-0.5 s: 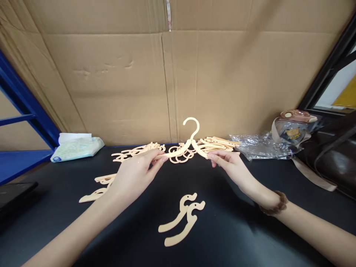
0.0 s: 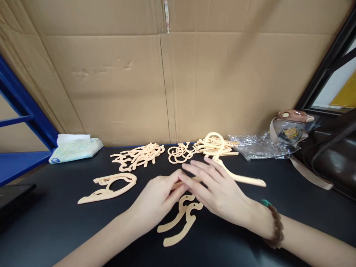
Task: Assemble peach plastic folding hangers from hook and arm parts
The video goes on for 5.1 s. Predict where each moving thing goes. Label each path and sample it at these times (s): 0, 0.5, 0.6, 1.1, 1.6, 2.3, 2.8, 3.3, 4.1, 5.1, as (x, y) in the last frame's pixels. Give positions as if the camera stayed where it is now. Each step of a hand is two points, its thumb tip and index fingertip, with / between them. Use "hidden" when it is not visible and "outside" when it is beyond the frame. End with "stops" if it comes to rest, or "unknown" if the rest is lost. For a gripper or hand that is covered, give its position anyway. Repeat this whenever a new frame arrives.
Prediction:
peach folding hanger body with hook: (216, 159) (239, 149) (238, 151) (231, 156) (228, 157) (225, 158) (229, 155) (221, 158) stops
peach notched hanger arm piece: (179, 216) (178, 216) (179, 214) (172, 194) (160, 201) (153, 203) (165, 184) (166, 201) (169, 206) (167, 206)
left hand: (188, 182)/(184, 190) (188, 200)/(192, 197) (187, 198)/(193, 199) (173, 194)/(180, 196) (175, 175)/(177, 184) (174, 185)/(164, 192) (181, 174)/(183, 185) (184, 186)/(193, 199) (188, 193)/(193, 207) (188, 190)/(193, 209)
right hand: (196, 186)/(181, 174) (205, 162)/(199, 157) (204, 163)/(199, 161) (200, 170)/(198, 173) (199, 174)/(195, 174) (197, 176)/(194, 178) (200, 173)/(196, 173) (197, 186)/(191, 184) (200, 191)/(193, 188) (201, 191)/(193, 189)

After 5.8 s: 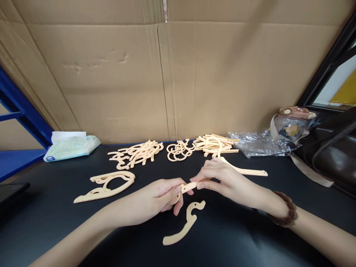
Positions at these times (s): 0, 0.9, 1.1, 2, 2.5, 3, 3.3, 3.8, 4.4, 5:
peach folding hanger body with hook: (219, 157) (217, 157) (215, 157) (222, 153) (218, 156) (218, 157) (216, 157) (215, 159) (219, 160) (215, 171)
peach notched hanger arm piece: (171, 200) (163, 208) (162, 208) (166, 200) (162, 211) (165, 211) (166, 208) (167, 205) (166, 191) (170, 184)
left hand: (186, 187)/(186, 206) (178, 204)/(189, 211) (178, 197)/(185, 217) (184, 184)/(187, 201) (185, 201)/(191, 216) (185, 202)/(183, 222) (186, 198)/(174, 222) (181, 194)/(175, 215) (179, 175)/(185, 177) (183, 186)/(180, 192)
right hand: (197, 185)/(192, 186) (196, 192)/(190, 190) (196, 196)/(189, 193) (200, 187)/(194, 184) (200, 197)/(193, 194) (198, 198)/(192, 197) (196, 196)/(192, 197) (193, 192)/(190, 192) (194, 182)/(191, 181) (192, 191)/(181, 180)

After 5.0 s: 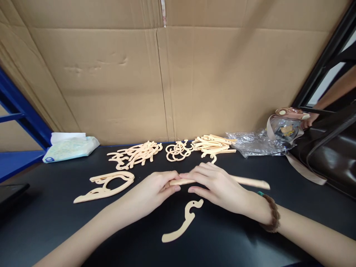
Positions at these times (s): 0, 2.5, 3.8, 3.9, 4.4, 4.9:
peach folding hanger body with hook: (212, 171) (189, 178) (188, 186) (183, 185) (155, 174) (153, 179)
peach notched hanger arm piece: (169, 183) (128, 199) (117, 206) (107, 217) (86, 206) (59, 243)
peach notched hanger arm piece: (186, 222) (228, 253) (231, 169) (232, 171) (217, 181) (209, 174)
right hand: (190, 190)/(180, 179) (201, 235)/(209, 230) (212, 159)/(209, 156) (211, 159)/(208, 158) (211, 160)/(207, 159) (209, 163)/(209, 166)

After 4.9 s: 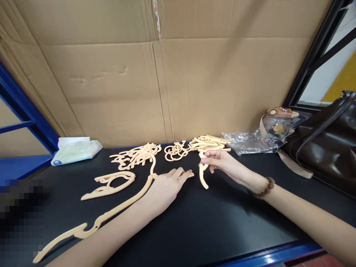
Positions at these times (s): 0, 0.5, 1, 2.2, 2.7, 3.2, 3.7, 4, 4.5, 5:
peach folding hanger body with hook: (152, 177) (151, 172) (150, 171) (146, 184) (145, 182) (146, 182) (146, 182) (147, 181) stops
peach notched hanger arm piece: (71, 233) (75, 225) (87, 203) (76, 201) (74, 201) (75, 201) (76, 201) (78, 201) (81, 202) (94, 192)
peach notched hanger arm piece: (201, 170) (216, 164) (203, 171) (198, 175) (196, 176) (194, 176) (194, 179) (195, 180) (197, 181) (198, 182)
left hand: (178, 180)/(190, 174) (174, 181)/(189, 175) (176, 180)/(185, 178) (184, 178)/(184, 181) (185, 179)/(184, 181) (185, 180)/(184, 182) (185, 181)/(185, 185) (185, 182)/(183, 188) (188, 184)/(186, 191) (189, 185)/(190, 190)
right hand: (202, 160)/(202, 164) (203, 156)/(212, 165) (198, 169)/(202, 172) (195, 175)/(197, 177) (196, 176)/(199, 181) (198, 179)/(199, 183) (199, 180)/(203, 186) (201, 181)/(203, 186) (198, 181)/(198, 184) (198, 183)/(197, 187)

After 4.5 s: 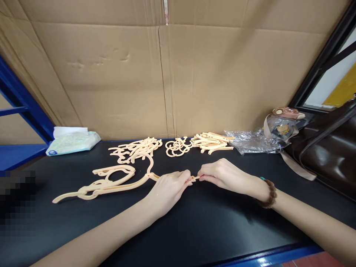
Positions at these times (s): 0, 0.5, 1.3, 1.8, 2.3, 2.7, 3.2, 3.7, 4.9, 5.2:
peach folding hanger body with hook: (149, 175) (150, 176) (145, 178) (146, 183) (156, 183) (174, 167) (192, 158) (200, 158) (195, 154) (206, 171)
peach notched hanger arm piece: (77, 194) (91, 185) (78, 190) (76, 192) (102, 178) (121, 170) (140, 160) (149, 159) (173, 170) (182, 172)
peach notched hanger arm piece: (199, 178) (201, 179) (204, 174) (207, 154) (210, 141) (206, 146) (215, 144) (216, 145) (214, 144) (215, 147)
left hand: (190, 180)/(187, 187) (192, 181)/(191, 186) (188, 175)/(192, 176) (188, 171)/(189, 167) (188, 176)/(194, 162) (180, 170)/(184, 147) (166, 167)/(163, 146) (168, 165)/(150, 165) (168, 172)/(173, 170) (174, 174)/(185, 172)
right hand: (200, 178)/(200, 181) (201, 180)/(199, 184) (200, 177)/(198, 177) (200, 174)/(210, 184) (202, 160)/(200, 166) (212, 158)/(214, 163) (225, 142)/(220, 146) (230, 139)/(223, 142) (228, 141)/(224, 145) (226, 140)/(221, 142)

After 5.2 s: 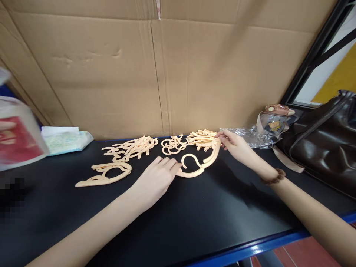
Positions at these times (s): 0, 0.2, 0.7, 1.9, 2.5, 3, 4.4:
peach folding hanger body with hook: (202, 168) (207, 173) (200, 172) (202, 173) (198, 175) (192, 176) (114, 172)
peach notched hanger arm piece: (178, 170) (185, 171) (187, 175) (189, 178) (184, 181) (179, 182) (97, 178)
peach notched hanger arm piece: (210, 144) (209, 144) (189, 166) (190, 165) (187, 169) (180, 171) (100, 168)
left hand: (170, 172)/(181, 169) (174, 172)/(184, 169) (178, 175)/(188, 171) (182, 178)/(180, 178) (183, 184)/(191, 164) (181, 187)/(185, 170) (91, 173)/(114, 163)
right hand: (220, 137)/(216, 139) (213, 141)/(211, 134) (196, 183)/(186, 157) (197, 165)/(193, 156) (194, 171)/(189, 159) (196, 189)/(187, 159) (193, 179)/(184, 164)

